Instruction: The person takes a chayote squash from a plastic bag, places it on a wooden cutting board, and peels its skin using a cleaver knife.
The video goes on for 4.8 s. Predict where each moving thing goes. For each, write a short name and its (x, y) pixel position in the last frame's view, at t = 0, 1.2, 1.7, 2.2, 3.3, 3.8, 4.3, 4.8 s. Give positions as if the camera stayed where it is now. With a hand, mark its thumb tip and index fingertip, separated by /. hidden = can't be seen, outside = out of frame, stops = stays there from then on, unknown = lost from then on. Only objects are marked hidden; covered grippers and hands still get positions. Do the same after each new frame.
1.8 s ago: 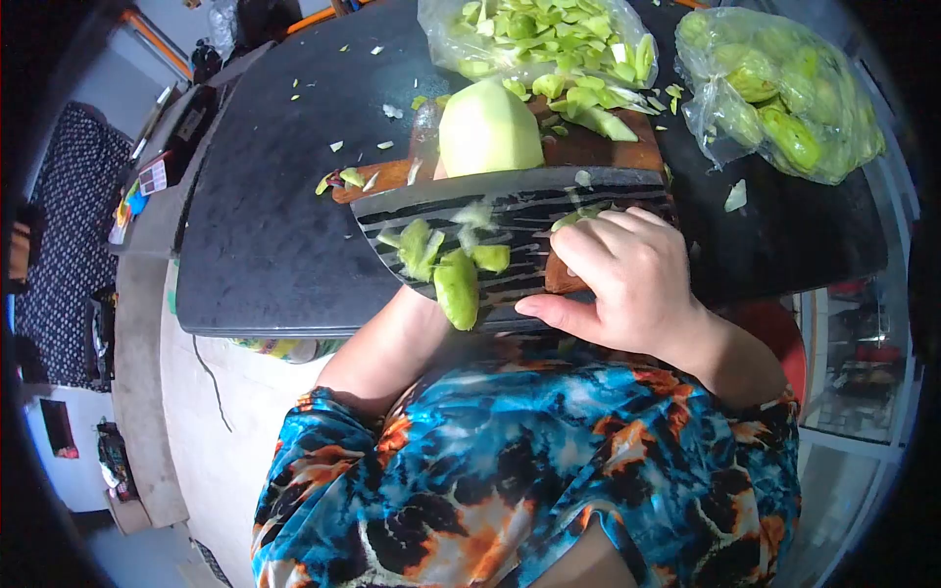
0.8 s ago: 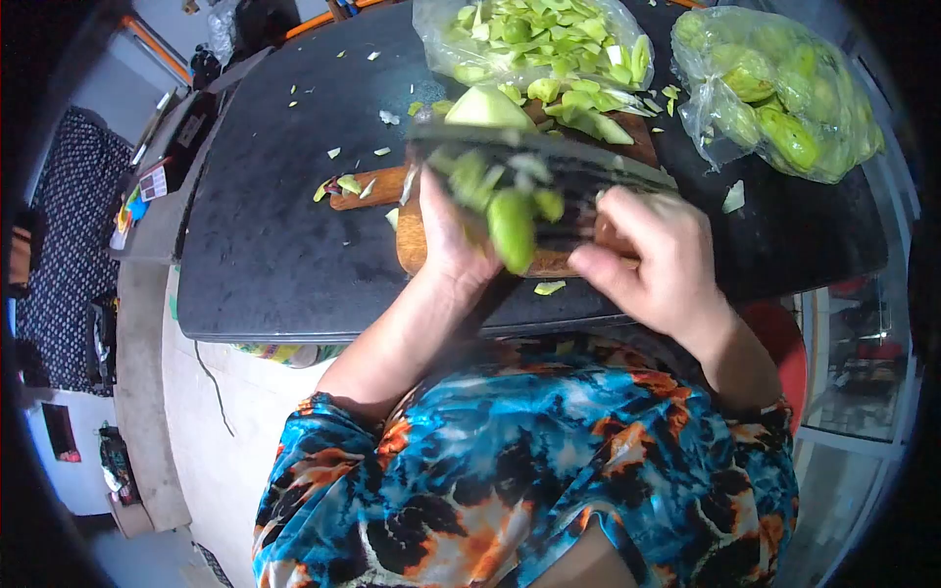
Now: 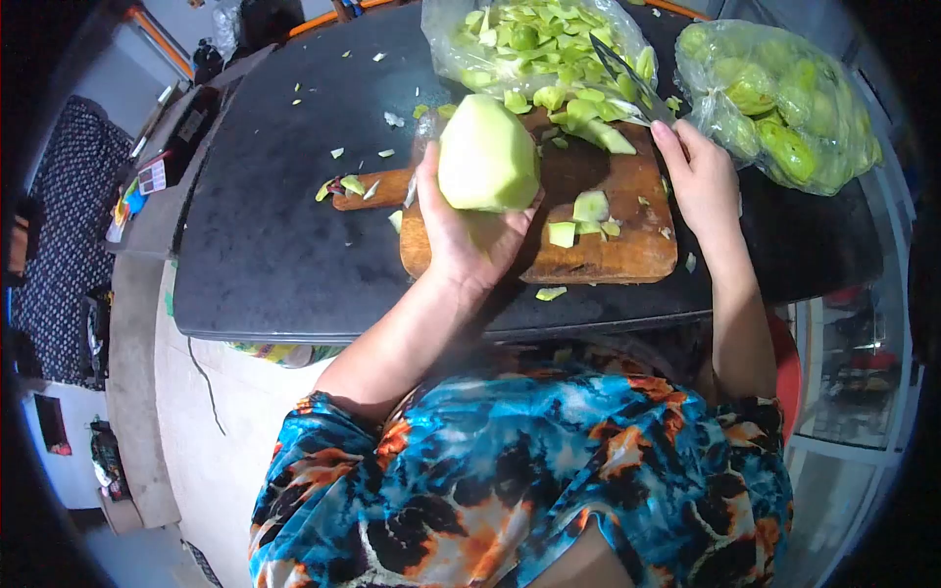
peeled pale green chayote: (488, 154) (488, 156) (498, 134) (498, 171) (484, 142) (499, 152) (505, 152) (514, 161)
black striped cleaver with wooden handle: (629, 82) (582, 108) (521, 226) (572, 139) (530, 117) (535, 258) (528, 245) (628, 83)
left hand: (428, 144)/(494, 131) (428, 144)/(505, 123) (439, 144)/(507, 123) (436, 146)/(523, 137) (444, 134)/(521, 123) (437, 132)/(528, 127) (444, 134)/(520, 127) (461, 146)/(529, 138)
right hand: (654, 126)/(674, 153) (617, 163)/(645, 178) (544, 300)/(600, 262) (618, 194)/(646, 193) (573, 188)/(604, 195) (568, 327)/(613, 283) (555, 310)/(598, 265) (654, 132)/(679, 150)

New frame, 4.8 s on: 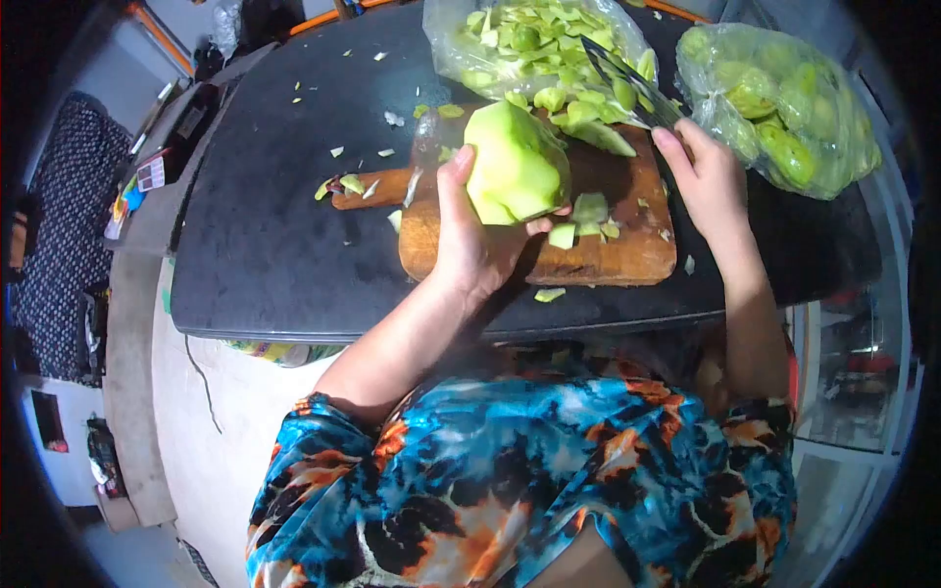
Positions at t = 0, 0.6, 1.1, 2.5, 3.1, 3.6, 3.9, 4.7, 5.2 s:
peeled pale green chayote: (515, 162) (515, 143) (517, 165) (502, 152) (506, 170) (507, 134) (511, 138) (511, 120) (516, 166)
black striped cleaver with wooden handle: (629, 85) (520, 240) (614, 64) (519, 239) (569, 139) (537, 221) (529, 228) (536, 189) (608, 89)
left hand: (462, 146)/(529, 139) (466, 145)/(534, 144) (457, 149)/(523, 137) (432, 145)/(521, 134) (446, 148)/(510, 136) (446, 143)/(519, 140) (435, 144)/(512, 136) (439, 169)/(505, 154) (430, 146)/(520, 134)
right hand: (655, 134)/(680, 153) (549, 309)/(605, 270) (634, 89)/(657, 116) (547, 319)/(592, 262) (585, 183)/(624, 188) (564, 297)/(606, 250) (549, 298)/(605, 270) (574, 269)/(629, 246) (628, 114)/(642, 135)

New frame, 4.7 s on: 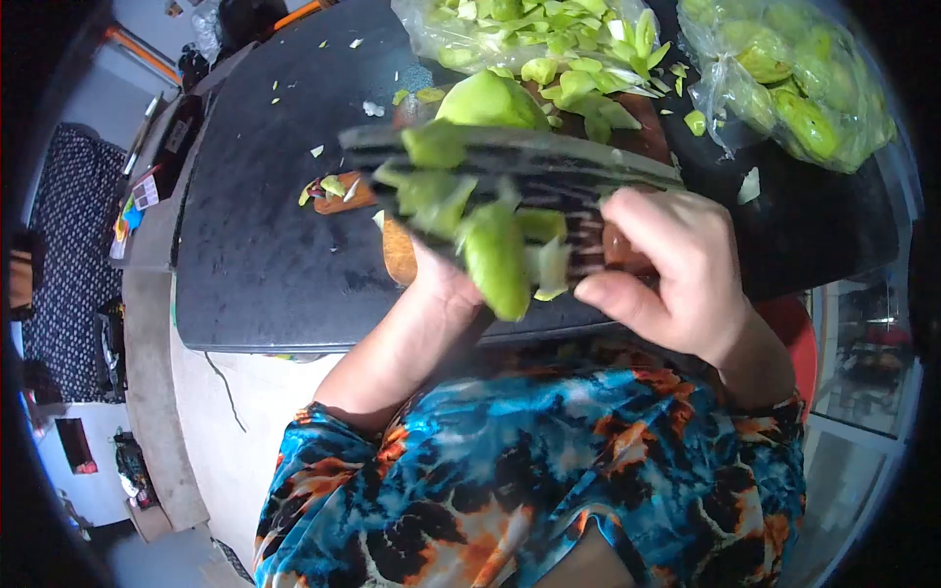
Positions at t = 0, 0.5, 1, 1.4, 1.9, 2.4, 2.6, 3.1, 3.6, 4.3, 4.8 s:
peeled pale green chayote: (490, 103) (498, 157) (488, 127) (485, 149) (488, 149) (472, 110) (485, 161) (482, 122) (481, 157) (481, 106) (484, 183)
black striped cleaver with wooden handle: (515, 194) (604, 56) (528, 221) (508, 263) (509, 258) (556, 175) (664, 43) (508, 216) (611, 41) (528, 186) (542, 117)
left hand: (411, 169)/(488, 142) (395, 147)/(501, 119) (410, 149)/(499, 122) (387, 146)/(479, 110) (400, 142)/(505, 121) (395, 151)/(477, 121) (408, 144)/(507, 120) (409, 139)/(494, 119) (405, 142)/(507, 118) (401, 151)/(494, 121) (402, 149)/(493, 122)
right hand: (564, 292)/(634, 257) (630, 84)/(647, 107) (571, 314)/(630, 272) (531, 341)/(588, 295) (534, 332)/(589, 291) (569, 246)/(624, 218) (674, 79)/(699, 105) (552, 309)/(598, 238) (645, 91)/(670, 119) (550, 266)/(609, 227) (611, 197)/(642, 173)

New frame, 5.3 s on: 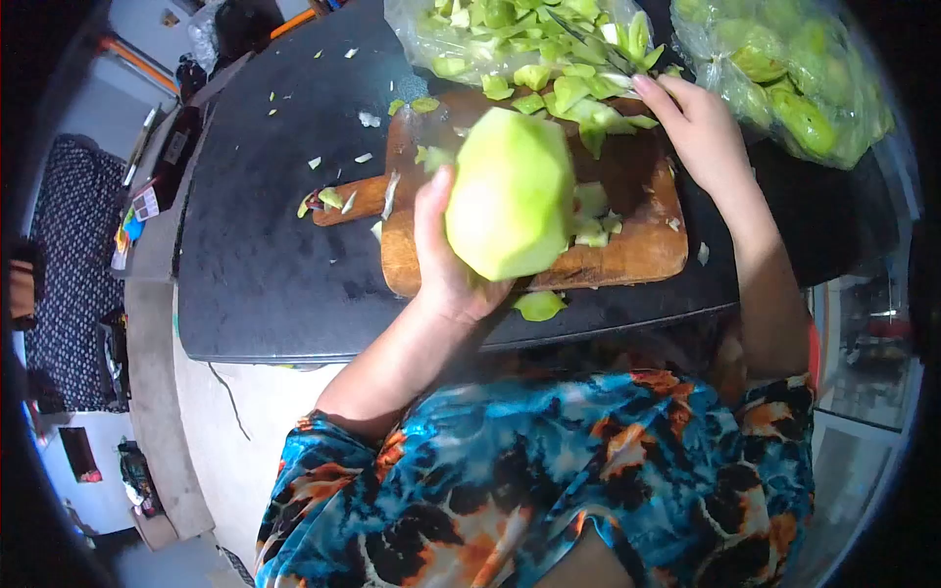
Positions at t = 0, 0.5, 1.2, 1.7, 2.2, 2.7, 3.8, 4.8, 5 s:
peeled pale green chayote: (509, 194) (487, 157) (468, 175) (481, 179) (484, 184) (483, 183) (470, 229) (467, 195) (462, 222)
black striped cleaver with wooden handle: (600, 47) (593, 75) (591, 103) (577, 101) (478, 102) (471, 103) (440, 191) (488, 160) (508, 142)
smaller cut chayote half: hidden hidden hidden hidden hidden hidden (449, 169) (497, 121) (489, 98)
left hand: (421, 162)/(509, 144) (399, 141)/(508, 121) (463, 215)/(449, 135) (455, 220)/(456, 150) (463, 226)/(459, 152) (463, 228)/(451, 153) (458, 261)/(428, 234) (450, 97)/(467, 69) (468, 236)/(451, 151)
right hand: (634, 82)/(653, 104) (627, 112)/(651, 144) (647, 130)/(656, 121) (636, 97)/(623, 56) (523, 92)/(533, 70) (524, 76)/(522, 36) (516, 253)/(500, 210) (521, 181)/(554, 177) (543, 141)/(568, 132)

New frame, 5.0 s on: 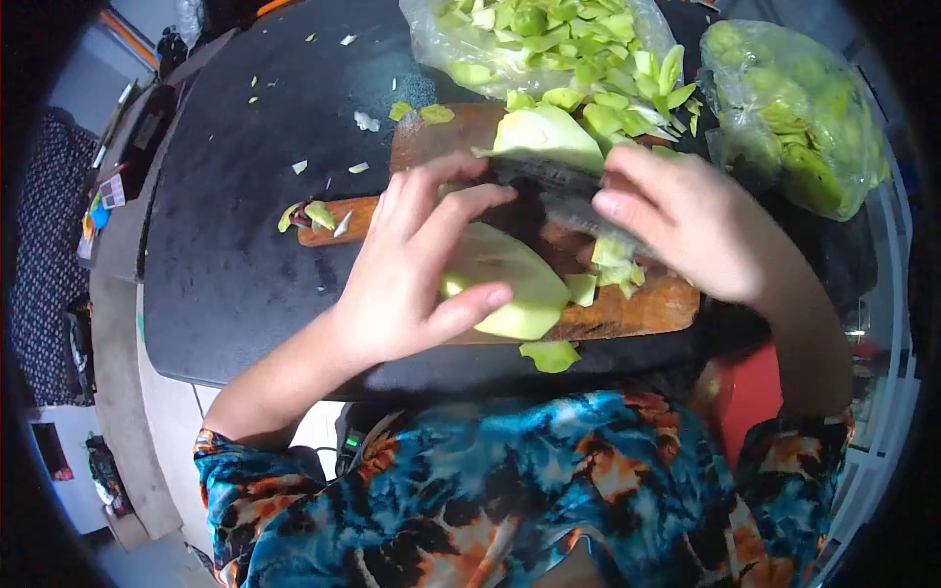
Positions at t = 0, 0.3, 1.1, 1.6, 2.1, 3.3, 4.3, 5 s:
peeled pale green chayote: (503, 282) (493, 290) (646, 281) (573, 192) (474, 106) (467, 147) (478, 142) (488, 113)
black striped cleaver with wooden handle: (559, 191) (611, 103) (697, 47) (726, 38) (483, 238) (575, 70) (617, 26) (482, 244)
smaller cut chayote half: (547, 137) (561, 125) (608, 114) stops
left hand: (507, 297)/(494, 194) (494, 344)/(464, 217) (629, 326)/(631, 224) (605, 217)/(580, 149) (478, 147)/(494, 104) (458, 145)/(474, 110) (481, 155)/(479, 101) (516, 162)/(490, 101)
right hand: (605, 202)/(623, 189) (679, 113)/(696, 155) (726, 47)/(706, 55) (769, 56)/(720, 94) (541, 367)/(506, 288) (612, 160)/(611, 72) (657, 88)/(657, 43) (513, 346)/(461, 314)

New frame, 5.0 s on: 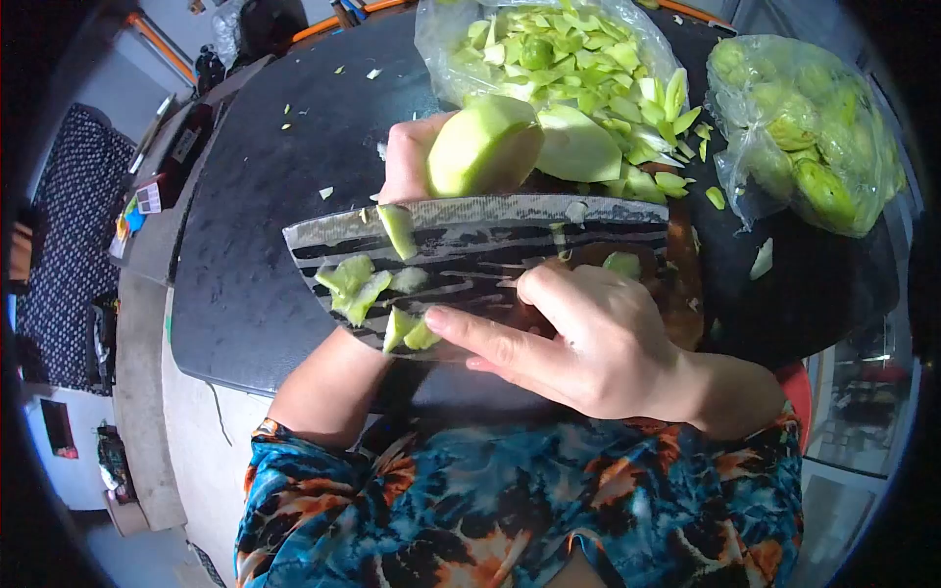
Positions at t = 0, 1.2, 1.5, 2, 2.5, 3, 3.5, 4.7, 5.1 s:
peeled pale green chayote: (484, 147) (467, 110) (475, 101) (478, 155) (476, 156) (482, 167) (481, 176) (477, 188) (487, 198)
black striped cleaver with wooden handle: (463, 265) (483, 215) (510, 181) (579, 94) (616, 109) (602, 153) (595, 166) (568, 164) (586, 160)
left hand: (512, 192)/(485, 136) (512, 211)/(471, 159) (480, 195)/(442, 158) (505, 182)/(446, 132) (500, 163)/(466, 121) (513, 182)/(470, 117) (499, 165)/(473, 122) (430, 127)/(486, 133) (515, 224)/(513, 161)
right hand: (492, 360)/(438, 324) (515, 325)/(474, 250) (524, 280)/(486, 210) (600, 176)/(575, 106) (707, 91)/(666, 66) (691, 130)/(647, 80) (666, 131)/(625, 83) (631, 158)/(611, 87) (680, 196)/(646, 83)

